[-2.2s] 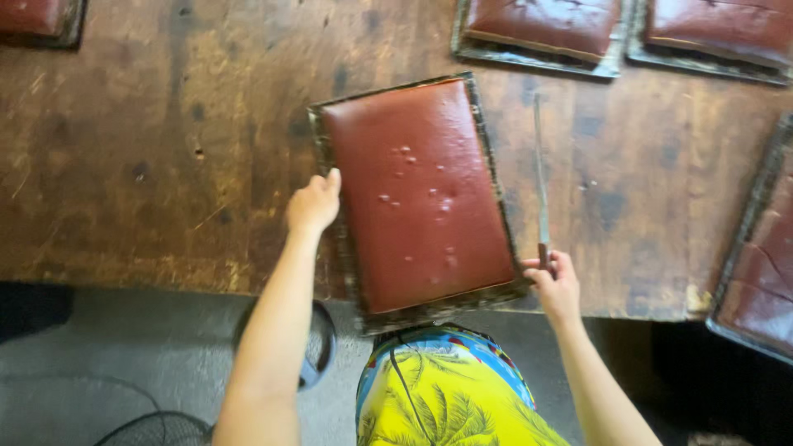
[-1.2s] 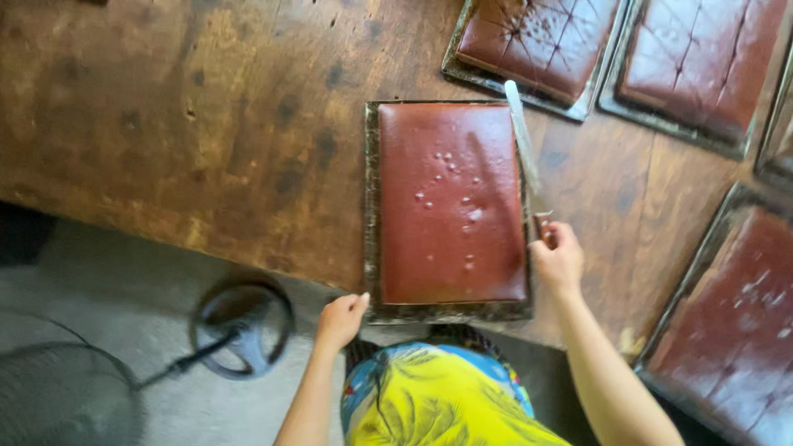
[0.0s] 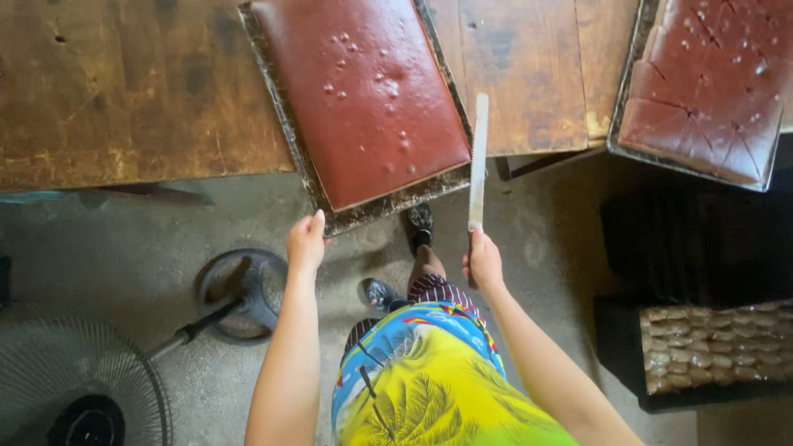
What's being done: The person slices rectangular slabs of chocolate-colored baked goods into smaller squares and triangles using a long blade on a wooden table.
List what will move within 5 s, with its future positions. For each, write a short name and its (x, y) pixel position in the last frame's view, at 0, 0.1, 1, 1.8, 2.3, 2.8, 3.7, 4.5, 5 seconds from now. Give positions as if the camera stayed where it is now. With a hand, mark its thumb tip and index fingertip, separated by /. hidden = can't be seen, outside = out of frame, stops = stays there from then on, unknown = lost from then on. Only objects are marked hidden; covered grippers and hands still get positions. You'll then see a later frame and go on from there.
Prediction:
dark baking tray with chocolate cake slab: (361, 89) (360, 90) (350, 87) (351, 84) (350, 86) (352, 92) (359, 99) (351, 116) (351, 116)
long knife with wooden handle: (478, 188) (479, 193) (472, 242) (461, 188) (461, 203) (457, 246) (493, 88) (275, 83) (280, 82)
left hand: (322, 213)/(324, 233) (322, 215)/(323, 235) (312, 213)/(313, 233) (315, 217)/(315, 239) (316, 219)/(315, 242) (314, 218)/(312, 240) (343, 225)/(345, 246) (381, 238)/(315, 218) (380, 228)/(314, 214)
right hand: (478, 229)/(467, 241) (479, 233)/(468, 247) (486, 277)/(483, 285) (464, 242)/(465, 244) (463, 249)/(469, 251) (471, 283)/(478, 284) (479, 186)/(497, 169) (319, 107)/(313, 133) (323, 106)/(315, 131)

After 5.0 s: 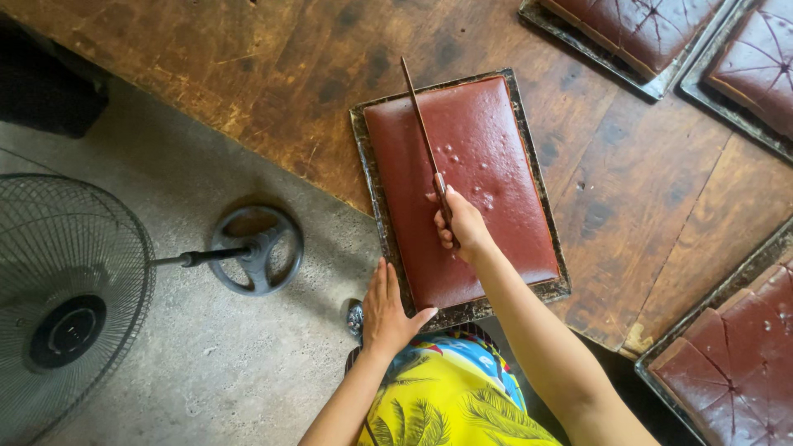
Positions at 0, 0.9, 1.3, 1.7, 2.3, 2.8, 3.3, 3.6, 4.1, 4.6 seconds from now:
long knife with wooden handle: (429, 150) (438, 149) (481, 143) (485, 144) (448, 151) (438, 160) (440, 171) (440, 176) (437, 174) (453, 238)
right hand: (451, 188)/(430, 200) (457, 181)/(439, 196) (498, 176)/(478, 189) (503, 180)/(481, 192) (467, 192)/(448, 203) (457, 202)/(439, 214) (456, 203)/(441, 222) (456, 210)/(440, 230) (454, 216)/(439, 236) (468, 267)/(450, 285)

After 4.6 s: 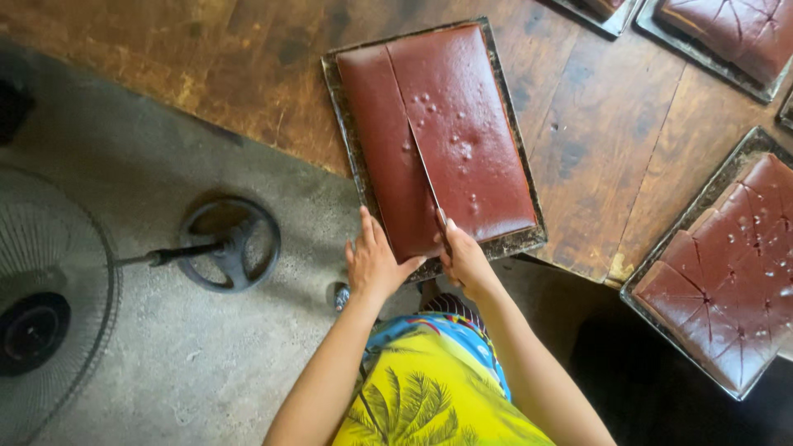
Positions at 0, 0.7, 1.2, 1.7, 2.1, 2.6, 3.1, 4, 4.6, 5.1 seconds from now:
long knife with wooden handle: (432, 192) (438, 229) (448, 262) (469, 305) (539, 352) (465, 101) (451, 99) (445, 100) (452, 112) (472, 186)
right hand: (451, 218)/(437, 239) (457, 254)/(442, 272) (475, 315)/(455, 316) (500, 356)/(486, 349) (578, 399)/(553, 401) (487, 145)/(471, 164) (474, 145)/(455, 164) (466, 141)/(452, 162) (475, 153)/(461, 174) (493, 226)/(475, 231)

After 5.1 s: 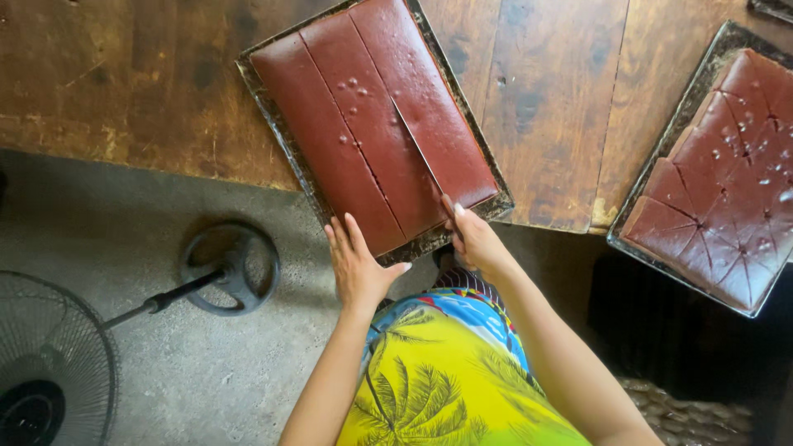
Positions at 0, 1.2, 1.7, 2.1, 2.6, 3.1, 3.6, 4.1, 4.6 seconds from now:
dark baking tray with chocolate cake slab: (373, 128) (384, 130) (422, 111) stops
long knife with wooden handle: (430, 171) (572, 278) (469, 155) (372, 139) (374, 135) (375, 137) (377, 143) stops
left hand: (406, 266)/(344, 214) (367, 233)/(349, 252) (335, 221)/(316, 218) (365, 251)/(347, 241) (347, 283)/(320, 264) (354, 257)/(327, 237) (353, 238)/(321, 212) (378, 226)/(327, 178) (383, 228)/(333, 178)
right hand: (458, 209)/(442, 217) (612, 336)/(586, 353) (515, 226)/(495, 239) (405, 181)/(391, 201) (405, 176)/(392, 195) (406, 177)/(392, 197) (409, 185)/(395, 203) stops

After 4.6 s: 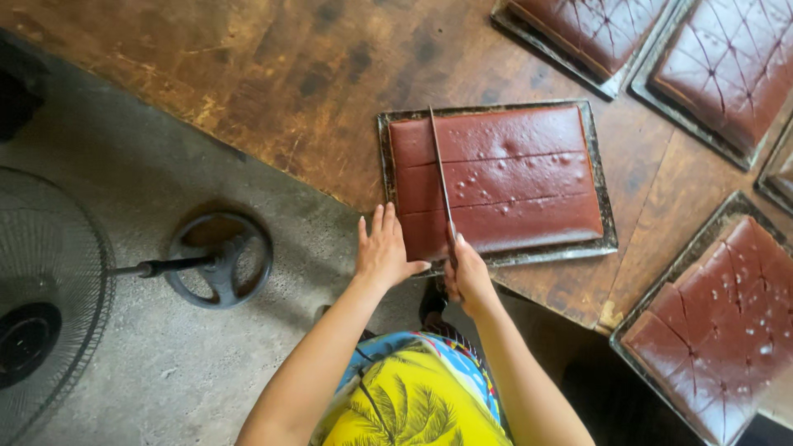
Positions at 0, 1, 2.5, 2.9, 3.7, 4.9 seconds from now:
long knife with wooden handle: (445, 198) (451, 239) (473, 176) (485, 180) (483, 195) (487, 203)
left hand: (425, 271)/(392, 213) (426, 263)/(393, 212) (409, 263)/(359, 218) (430, 245)/(389, 200) (453, 255)/(424, 198) (474, 258)/(443, 200)
right hand: (463, 239)/(447, 254) (468, 274)/(452, 292) (497, 219)/(479, 233) (504, 224)/(486, 237) (501, 237)/(483, 250) (507, 251)/(491, 266)

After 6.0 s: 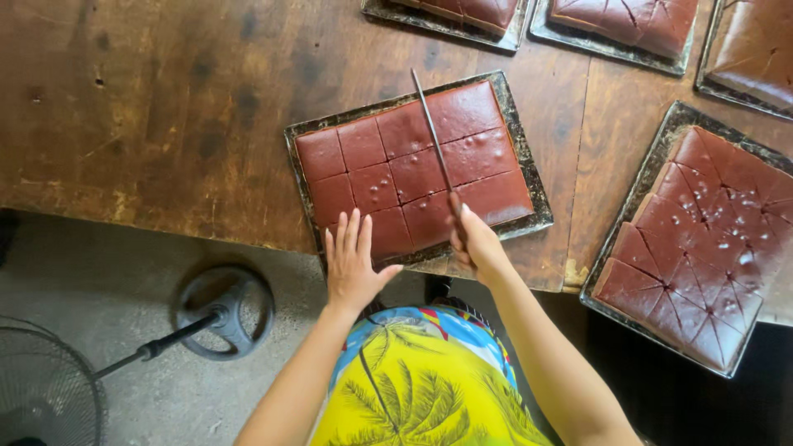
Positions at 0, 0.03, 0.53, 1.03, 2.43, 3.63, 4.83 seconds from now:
long knife with wooden handle: (442, 165) (441, 162) (440, 166) (437, 175) (477, 310) (483, 154) (476, 171)
left hand: (400, 271)/(367, 217) (400, 270)/(367, 217) (401, 270)/(360, 221) (430, 249)/(400, 194) (440, 254)/(418, 198) (461, 241)/(427, 188) (465, 231)/(457, 173)
right hand: (467, 208)/(452, 226) (462, 203)/(446, 219) (464, 206)/(448, 222) (458, 211)/(445, 229) (497, 387)/(491, 370) (508, 196)/(489, 213) (500, 213)/(485, 233)

